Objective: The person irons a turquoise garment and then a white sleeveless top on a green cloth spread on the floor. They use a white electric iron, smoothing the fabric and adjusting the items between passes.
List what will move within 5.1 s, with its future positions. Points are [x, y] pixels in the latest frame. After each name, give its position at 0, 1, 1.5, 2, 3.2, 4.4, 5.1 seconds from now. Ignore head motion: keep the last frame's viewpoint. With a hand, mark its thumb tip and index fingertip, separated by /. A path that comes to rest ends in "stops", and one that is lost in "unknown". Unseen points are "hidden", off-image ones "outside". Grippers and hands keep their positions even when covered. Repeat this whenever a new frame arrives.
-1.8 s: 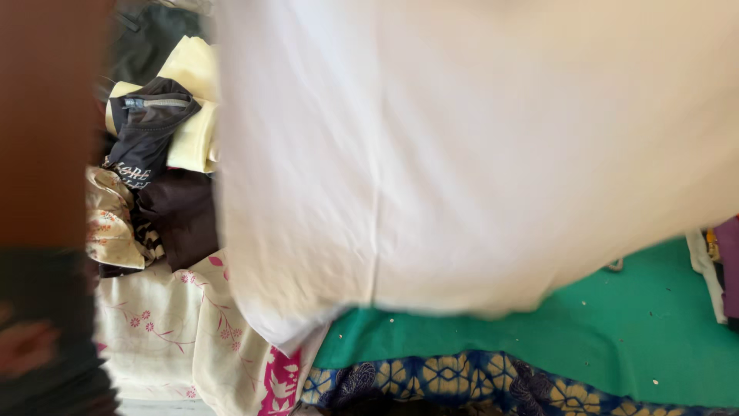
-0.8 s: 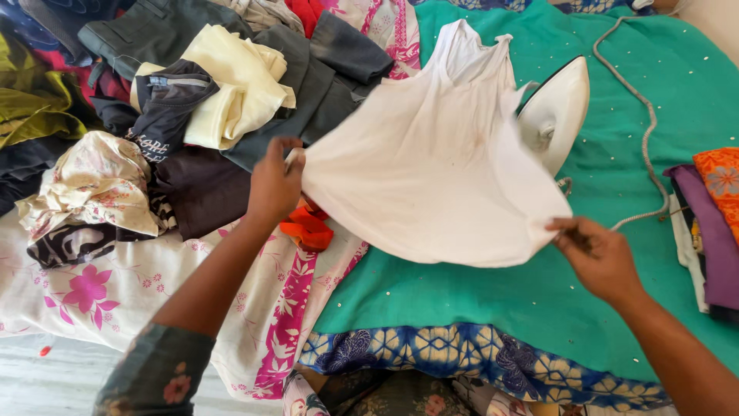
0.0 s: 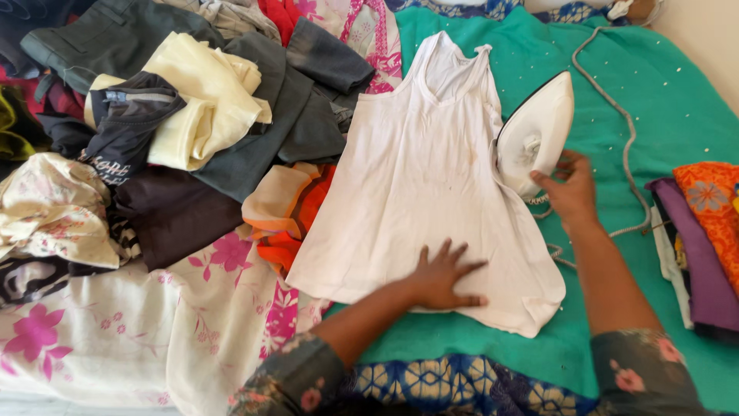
white electric iron: [536, 139] [433, 195] [408, 213] [438, 205] [439, 174] [489, 201] [498, 169]
left hand: [482, 310]/[482, 267] [499, 359]/[504, 320] [500, 367]/[508, 330] [436, 241]/[442, 238] [421, 246]/[402, 207] stops
right hand: [530, 173]/[558, 150] [459, 192]/[461, 151] [422, 194]/[425, 170] [447, 184]/[453, 160] [450, 160]/[462, 137] [506, 187]/[512, 159] [510, 150]/[517, 125]

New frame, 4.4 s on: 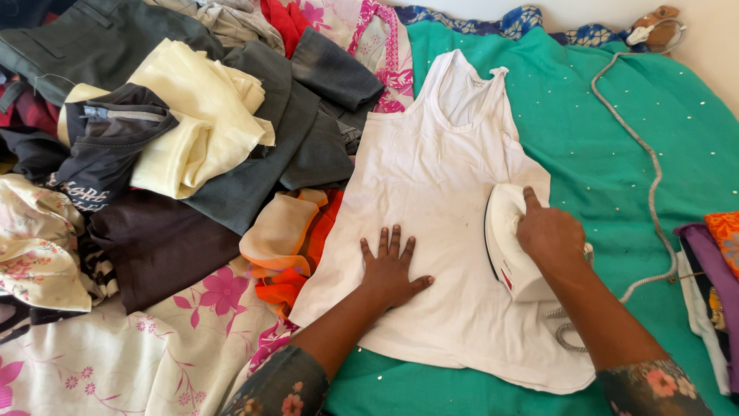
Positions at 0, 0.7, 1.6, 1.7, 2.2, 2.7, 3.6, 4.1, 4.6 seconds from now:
white electric iron: [520, 240] [518, 201] [530, 282] [527, 279] [529, 284] [504, 294] [441, 191] [441, 260] [402, 179]
left hand: [431, 281]/[411, 237] [432, 280]/[411, 237] [469, 321]/[458, 271] [468, 324]/[460, 274] [487, 389]/[505, 352] [496, 415]/[528, 387] [504, 382]/[530, 366] [527, 394]/[552, 379] unknown
right hand: [525, 218]/[532, 188] [526, 176]/[533, 151] [530, 256]/[536, 223] [527, 251]/[532, 218] [533, 262]/[541, 228] [503, 285]/[497, 244] [440, 171]/[444, 146] [439, 238]/[445, 203] [399, 155]/[405, 130]

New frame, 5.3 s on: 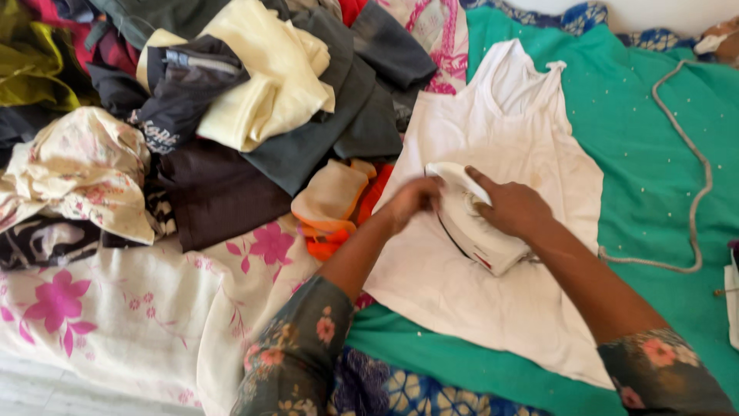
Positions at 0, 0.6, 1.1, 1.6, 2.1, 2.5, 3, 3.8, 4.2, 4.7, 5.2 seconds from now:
white electric iron: [476, 220] [493, 280] [448, 278] [481, 279] [536, 287] [509, 263] [458, 219] [473, 186] [503, 211] [512, 191] [505, 153]
left hand: [435, 194]/[447, 198] [386, 201]/[401, 185] [379, 198]/[395, 182] [383, 201]/[397, 183] [374, 204]/[398, 191] [433, 207]/[439, 183] [414, 207]/[406, 179] [432, 214]/[422, 184] stops
right hand: [479, 209]/[470, 168] [512, 286]/[476, 247] [469, 275]/[426, 242] [500, 277]/[466, 240] [562, 283]/[522, 247] [533, 253]/[517, 216] [486, 203]/[479, 183] [494, 168]/[497, 150] [522, 187]/[524, 177] [535, 169]/[539, 162] [526, 134]/[530, 126]

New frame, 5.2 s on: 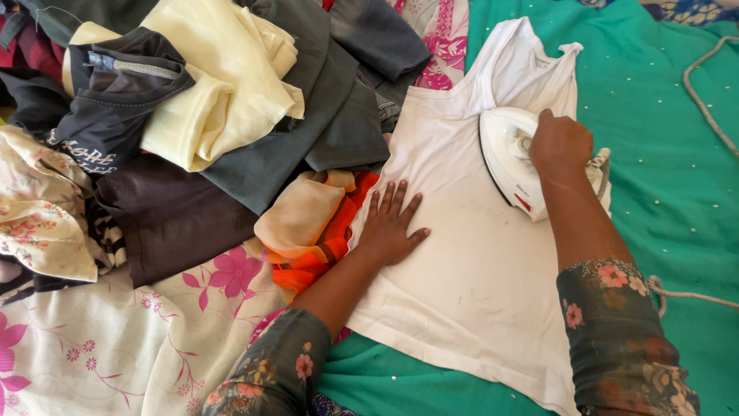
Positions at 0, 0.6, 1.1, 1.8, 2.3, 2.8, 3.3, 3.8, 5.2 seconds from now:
white electric iron: [520, 159] [571, 236] [566, 167] [565, 235] [522, 233] [463, 152] [480, 191] [471, 230] [519, 286]
left hand: [428, 230]/[419, 193] [431, 232]/[422, 194] [429, 232]/[420, 195] [430, 231]/[421, 192] [441, 232]/[432, 192] [439, 231]/[432, 186] [418, 216]/[415, 177] [413, 201]/[404, 171] [410, 237]/[389, 188]
right hand: [544, 139]/[550, 130] [573, 234]/[580, 187] [580, 144]/[591, 115] [578, 220]/[581, 179] [534, 226]/[521, 183] [474, 134]/[462, 103] [495, 173]/[479, 133] [482, 220]/[466, 176] [543, 280]/[509, 229]

